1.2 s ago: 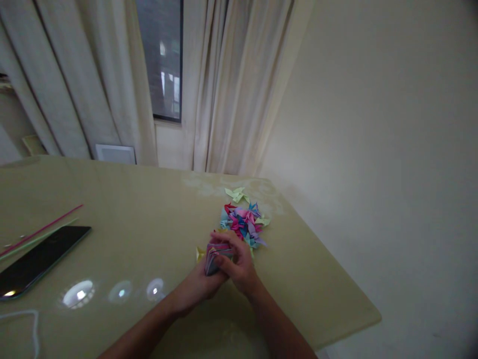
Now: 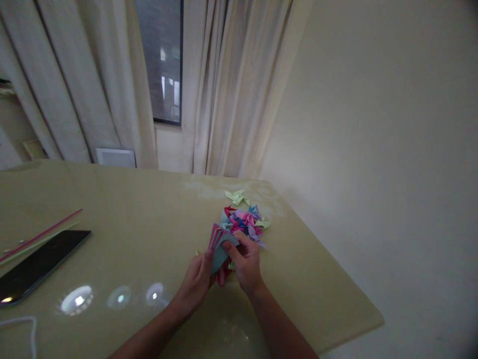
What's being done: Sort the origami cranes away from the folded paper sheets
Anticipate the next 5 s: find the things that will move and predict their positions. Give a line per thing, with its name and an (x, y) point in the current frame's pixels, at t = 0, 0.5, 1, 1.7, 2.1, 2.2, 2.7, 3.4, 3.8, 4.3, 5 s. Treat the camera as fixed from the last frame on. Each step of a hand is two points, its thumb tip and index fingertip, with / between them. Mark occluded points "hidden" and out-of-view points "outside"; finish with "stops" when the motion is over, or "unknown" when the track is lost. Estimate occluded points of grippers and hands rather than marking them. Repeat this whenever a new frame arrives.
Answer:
left hand: (213, 248)/(222, 284) (219, 250)/(222, 278) (222, 247)/(223, 272) (222, 247)/(222, 267) (218, 244)/(222, 265) (218, 244)/(221, 264) (212, 244)/(215, 270) (211, 242)/(216, 267) (209, 241)/(213, 257) (210, 240)/(213, 260) (217, 243)/(214, 262)

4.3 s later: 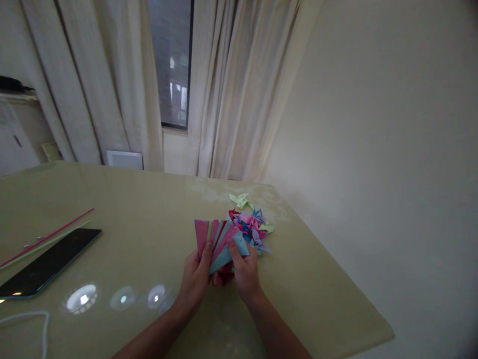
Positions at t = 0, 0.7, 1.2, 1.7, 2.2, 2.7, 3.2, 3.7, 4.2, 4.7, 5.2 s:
stack of folded paper sheets: (220, 242) (222, 242) (223, 242) (223, 245) (223, 242) (232, 263) (231, 234) (235, 234) (218, 236) (236, 244) hidden
pile of colorful origami: (249, 229) (249, 229) (249, 229) (249, 229) (249, 229) (249, 229) (249, 229) (249, 229) (249, 229) (233, 235) (229, 232)
left hand: (215, 242)/(217, 262) (222, 245)/(218, 264) (224, 247)/(219, 264) (213, 244)/(217, 269) (215, 243)/(217, 267) (233, 280)/(233, 276) (219, 228)/(215, 247) (232, 217)/(230, 221) (210, 219)/(210, 218) (226, 254)/(223, 218) (218, 229)/(221, 209)
right hand: (229, 238)/(229, 250) (229, 238)/(230, 248) (230, 238)/(231, 251) (230, 238)/(231, 252) (231, 237)/(230, 253) (225, 254)/(216, 262) (252, 221)/(249, 224) (262, 219)/(266, 214) (231, 201)/(232, 204) (248, 225)/(251, 210) (236, 226)/(236, 214)

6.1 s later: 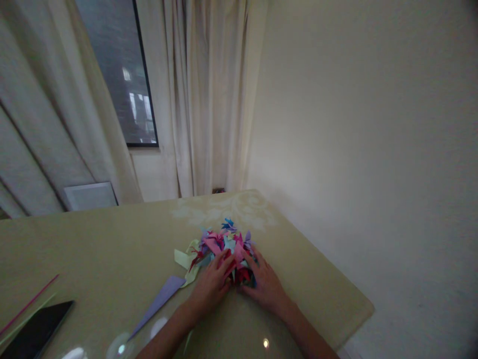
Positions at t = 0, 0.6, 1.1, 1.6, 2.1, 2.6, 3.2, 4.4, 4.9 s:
pile of colorful origami: (224, 254) (200, 259) (203, 263) (194, 264) (188, 266) (189, 267) (180, 273) (176, 285) (182, 282)
left hand: (227, 281)/(236, 255) (196, 326)/(189, 279) (200, 264)/(204, 250) (189, 323)/(182, 279) (196, 274)/(197, 248) (169, 270)/(159, 257) (177, 273)/(160, 250) (187, 286)/(179, 255) (164, 268)/(163, 257)
right hand: (240, 290)/(241, 252) (208, 255)/(209, 233) (217, 267)/(216, 251) (206, 276)/(207, 243) (209, 279)/(203, 265) (243, 220)/(248, 212) (173, 265)/(169, 248) (183, 286)/(175, 257) (216, 297)/(206, 252)

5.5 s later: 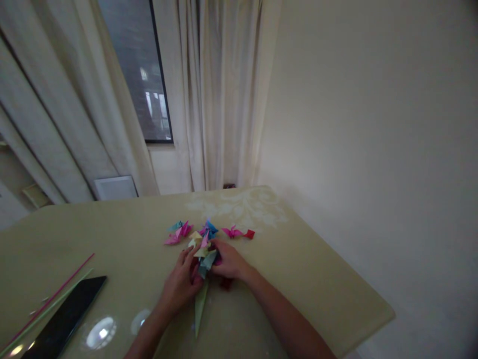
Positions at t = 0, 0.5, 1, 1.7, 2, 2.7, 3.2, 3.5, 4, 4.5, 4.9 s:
pile of colorful origami: (205, 255) (197, 263) (199, 256) (196, 268) (199, 265) (197, 275) (204, 275) (200, 265) (197, 267) (194, 269) (193, 273)
left hand: (198, 274)/(200, 244) (176, 275)/(171, 255) (209, 280)/(203, 241) (175, 277)/(163, 251) (186, 290)/(177, 259) (177, 275)/(171, 254) (179, 282)/(176, 259) (202, 291)/(197, 256) (174, 279)/(171, 262) (205, 284)/(196, 251) (177, 264)/(175, 246)
right hand: (206, 270)/(205, 244) (232, 243)/(236, 220) unknown

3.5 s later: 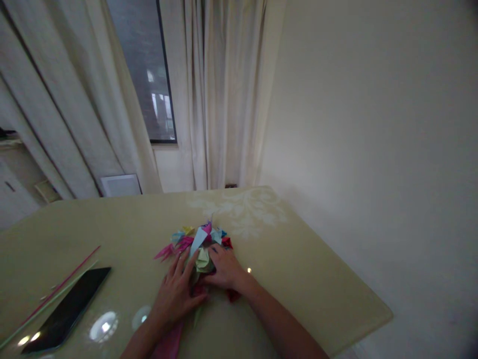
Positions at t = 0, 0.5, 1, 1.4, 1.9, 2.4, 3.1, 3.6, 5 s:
pile of colorful origami: (199, 259) (197, 260) (193, 262) (192, 266) (184, 257) (181, 251) (181, 267) (181, 266) (173, 267)
small light blue origami piece: hidden hidden hidden hidden hidden hidden hidden (217, 275) (223, 257)
left hand: (201, 284)/(197, 251) (174, 271)/(171, 255) (204, 278)/(196, 246) (178, 257)/(176, 240) (196, 300)/(195, 255) (174, 258)/(166, 240) (156, 253)/(145, 244) (187, 282)/(190, 274) (215, 266)/(221, 270)
right hand: (200, 285)/(201, 250) (220, 249)/(220, 231) (196, 258)/(194, 243) (219, 259)/(216, 235) (202, 286)/(199, 245) (201, 237)/(198, 223) (170, 238)/(169, 237) (231, 251)/(229, 244) (271, 237)/(266, 233)

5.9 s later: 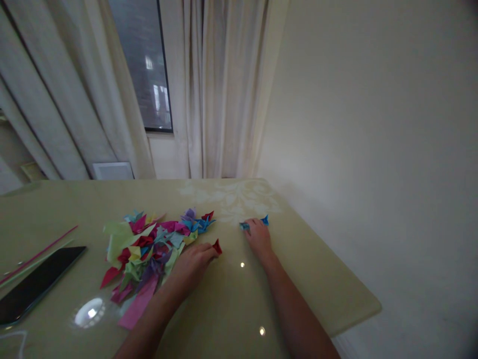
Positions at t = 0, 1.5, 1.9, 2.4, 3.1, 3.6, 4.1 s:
small red origami piece: (217, 247) (241, 223) (241, 223) (241, 223) (241, 223) (241, 223) hidden
small green origami piece: hidden (219, 243) (221, 249) (232, 230) (243, 227) (243, 227) hidden
blue origami crane: (199, 225) (199, 225) (199, 225) (199, 225) (209, 233) (213, 248) (237, 225)
left hand: (211, 257)/(218, 261) (214, 248)/(214, 251) (212, 246)/(215, 246) (193, 242)/(197, 234) (205, 235)/(208, 233) (211, 240)/(207, 234) (206, 246)/(210, 242)
right hand: (243, 229)/(240, 225) (223, 233)/(223, 232) (225, 242)/(228, 240) (234, 234)/(233, 235) (219, 233)/(217, 230) (211, 247)/(213, 239) (238, 224)/(240, 226)

